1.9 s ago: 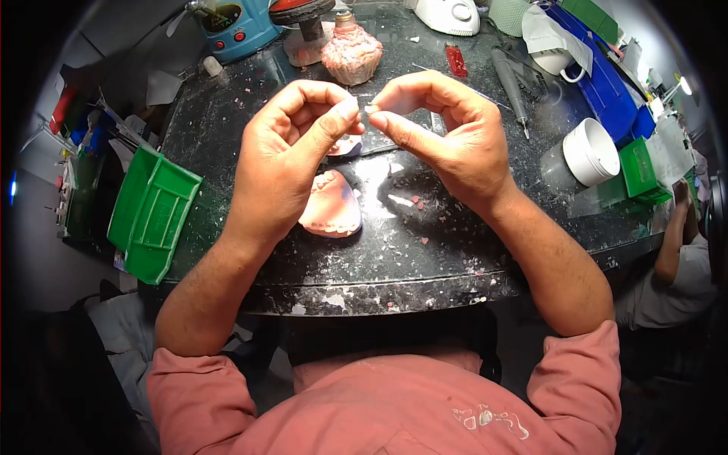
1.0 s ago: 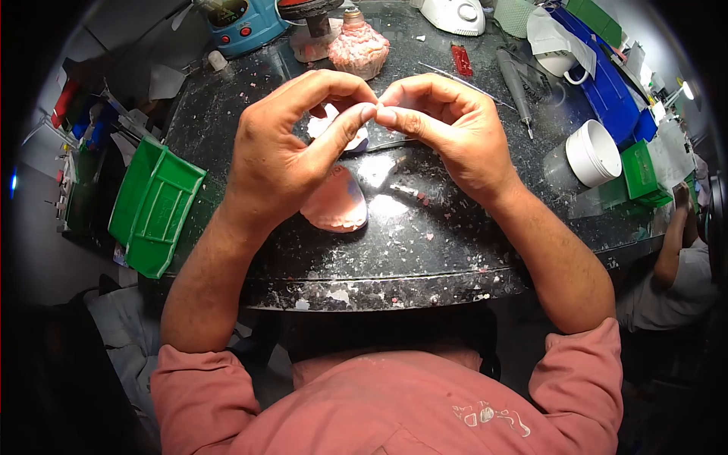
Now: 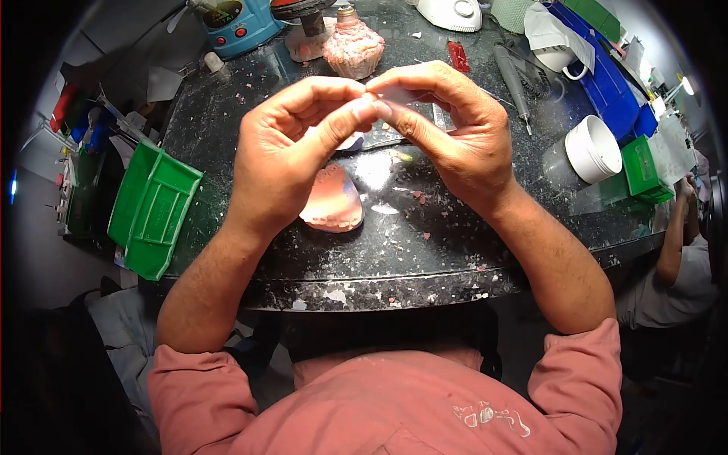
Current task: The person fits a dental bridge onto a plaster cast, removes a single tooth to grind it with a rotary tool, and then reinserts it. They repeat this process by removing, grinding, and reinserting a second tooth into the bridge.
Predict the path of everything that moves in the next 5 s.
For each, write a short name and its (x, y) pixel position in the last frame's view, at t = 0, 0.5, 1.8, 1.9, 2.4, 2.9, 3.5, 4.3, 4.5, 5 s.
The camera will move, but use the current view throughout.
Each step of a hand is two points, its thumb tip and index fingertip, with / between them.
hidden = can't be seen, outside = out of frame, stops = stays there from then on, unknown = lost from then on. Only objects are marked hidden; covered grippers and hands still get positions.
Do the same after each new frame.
U-shaped lower dental cast: (348, 141) (348, 141) (351, 53) stops
left hand: (360, 106)/(368, 92) (299, 102)/(295, 108) (292, 77)/(325, 97) (292, 77)/(323, 98) (288, 80)/(324, 100) (294, 80)/(321, 106) (299, 84)/(320, 110) (268, 70)/(317, 115) (274, 79)/(318, 111) (279, 79)/(320, 108)
right hand: (383, 115)/(379, 90) (373, 157)/(364, 135) (385, 119)/(402, 70) (386, 122)/(401, 67) (390, 118)/(401, 68) (385, 117)/(401, 51) (386, 117)/(397, 63) (391, 117)/(394, 81) stops

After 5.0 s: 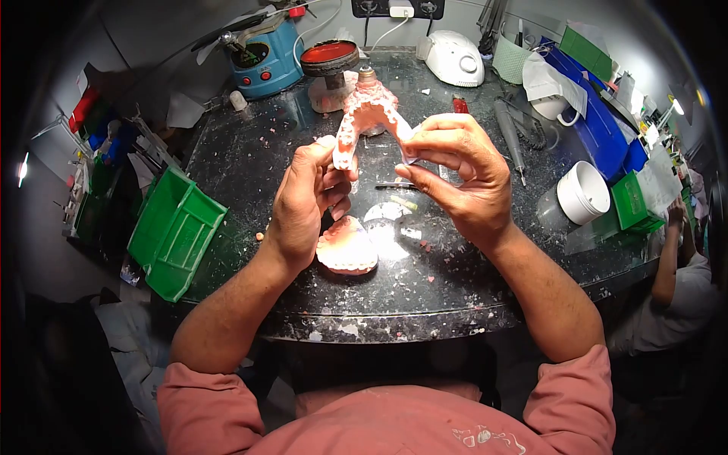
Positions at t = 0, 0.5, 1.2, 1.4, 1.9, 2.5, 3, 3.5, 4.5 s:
left hand: (313, 137)/(346, 167) (312, 138)/(344, 167) (336, 150)/(345, 173) stops

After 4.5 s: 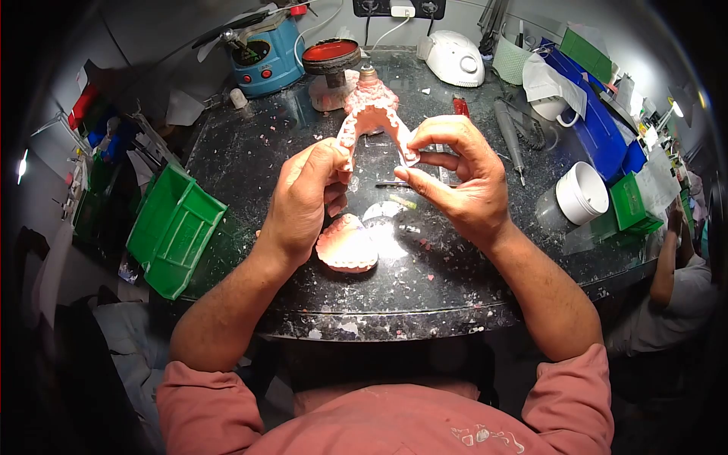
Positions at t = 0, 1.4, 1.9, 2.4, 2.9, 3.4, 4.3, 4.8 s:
U-shaped lower dental cast: (373, 119) (375, 121) (374, 120) (375, 120) (381, 130) (381, 153) stops
left hand: (338, 150)/(344, 171) (336, 150)/(346, 172) (337, 148)/(344, 172) (337, 151)/(346, 170) (304, 139)/(338, 149) (363, 153)/(366, 137) (381, 176)/(386, 167) (378, 171)/(384, 171)
right hand: (405, 174)/(413, 145) (405, 173)/(415, 145) (404, 173)/(410, 136) (406, 173)/(411, 134) (409, 163)/(414, 143) (409, 160)/(412, 131) (401, 183)/(403, 166) (399, 185)/(400, 168)

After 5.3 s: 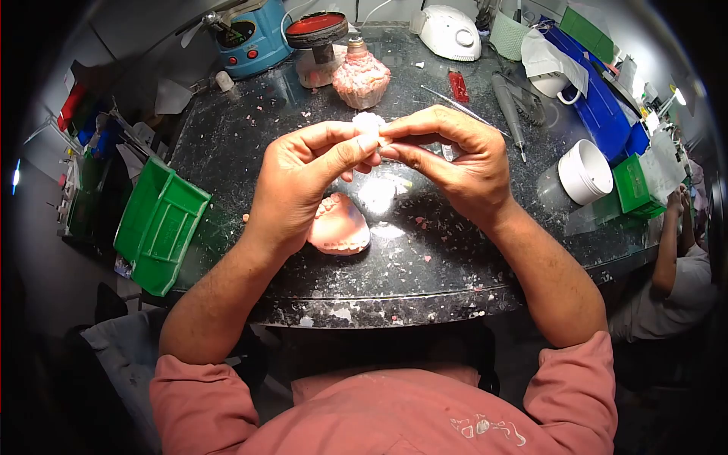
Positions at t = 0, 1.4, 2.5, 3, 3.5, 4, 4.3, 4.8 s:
U-shaped lower dental cast: (369, 123) (369, 123) (367, 127) (325, 118) (340, 136) (347, 137) stops
small artificial tooth: (380, 141) (375, 147) (384, 130) (398, 115) (403, 115) (379, 152) stops
left hand: (365, 142)/(374, 142) (369, 153)/(375, 147) (355, 137)/(346, 132) (334, 130)/(340, 110) (314, 108)/(361, 108) (324, 106)/(367, 110) (326, 108)/(364, 113) (329, 109)/(362, 110)
right hand: (395, 154)/(391, 133) (392, 165)/(386, 143) (398, 138)/(393, 120) (419, 120)/(397, 114) (423, 120)/(404, 110) (396, 160)/(383, 140) (393, 162)/(382, 139) (392, 161)/(385, 148)

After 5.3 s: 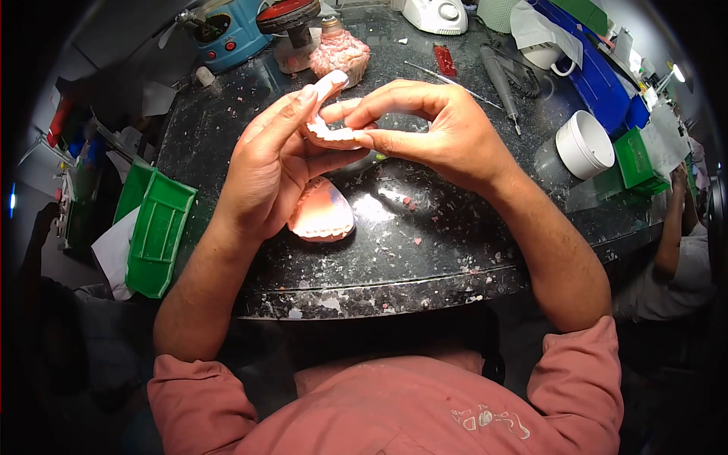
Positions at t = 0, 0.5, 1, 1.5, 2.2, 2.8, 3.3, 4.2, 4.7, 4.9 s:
U-shaped lower dental cast: (328, 119) (328, 121) (329, 118) (314, 115) (316, 118) (315, 122) (322, 124) (320, 149) stops
small artificial tooth: (356, 132) (355, 131) (358, 125) hidden hidden (347, 89) (351, 96) (344, 121) stops
left hand: (299, 91)/(337, 86) (293, 85)/(343, 91) (290, 88)/(340, 92) (299, 100)/(325, 92) (312, 128)/(300, 102) (322, 144)/(300, 112) (320, 127)/(306, 113) (324, 121)/(321, 140) stops
right hand: (369, 137)/(361, 129) (367, 127)/(357, 118) (377, 107)/(359, 101) (370, 120)/(357, 100) (373, 113)/(358, 105) (379, 108)/(364, 86) (381, 103)/(364, 93) (370, 112)/(358, 114) stops

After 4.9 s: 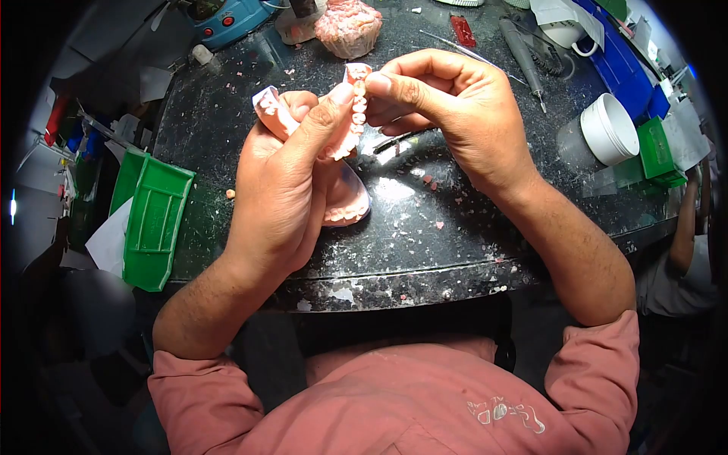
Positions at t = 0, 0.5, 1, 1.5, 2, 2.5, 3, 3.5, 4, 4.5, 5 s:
U-shaped lower dental cast: (330, 121) (332, 110) (337, 93) (336, 81) (332, 98) (317, 94) (334, 104) (435, 61) (440, 25) (399, 31) (361, 44)
full upper dental cast: (345, 197) (345, 197) (345, 197) (345, 197) (345, 197) (345, 197) (345, 197) (322, 202) (279, 70) (304, 68) (307, 45)
left hand: (336, 93)/(333, 112) (258, 80)/(317, 92) (257, 65)/(328, 77) (258, 56)/(333, 48) (284, 37)/(323, 72) (296, 35)/(304, 73) (272, 35)/(360, 105) (319, 199)/(289, 181) (270, 50)/(313, 39) (264, 51)/(332, 39) (279, 53)/(321, 18)
right hand: (388, 80)/(373, 83) (394, 69)/(377, 74) (399, 65)/(382, 72) (405, 57)/(386, 62) (387, 96)/(377, 66) (385, 102)/(380, 83) (361, 114)/(340, 74) (455, 21)/(424, 35) (478, 5)/(417, 13) (447, 37)/outside (375, 132)/outside

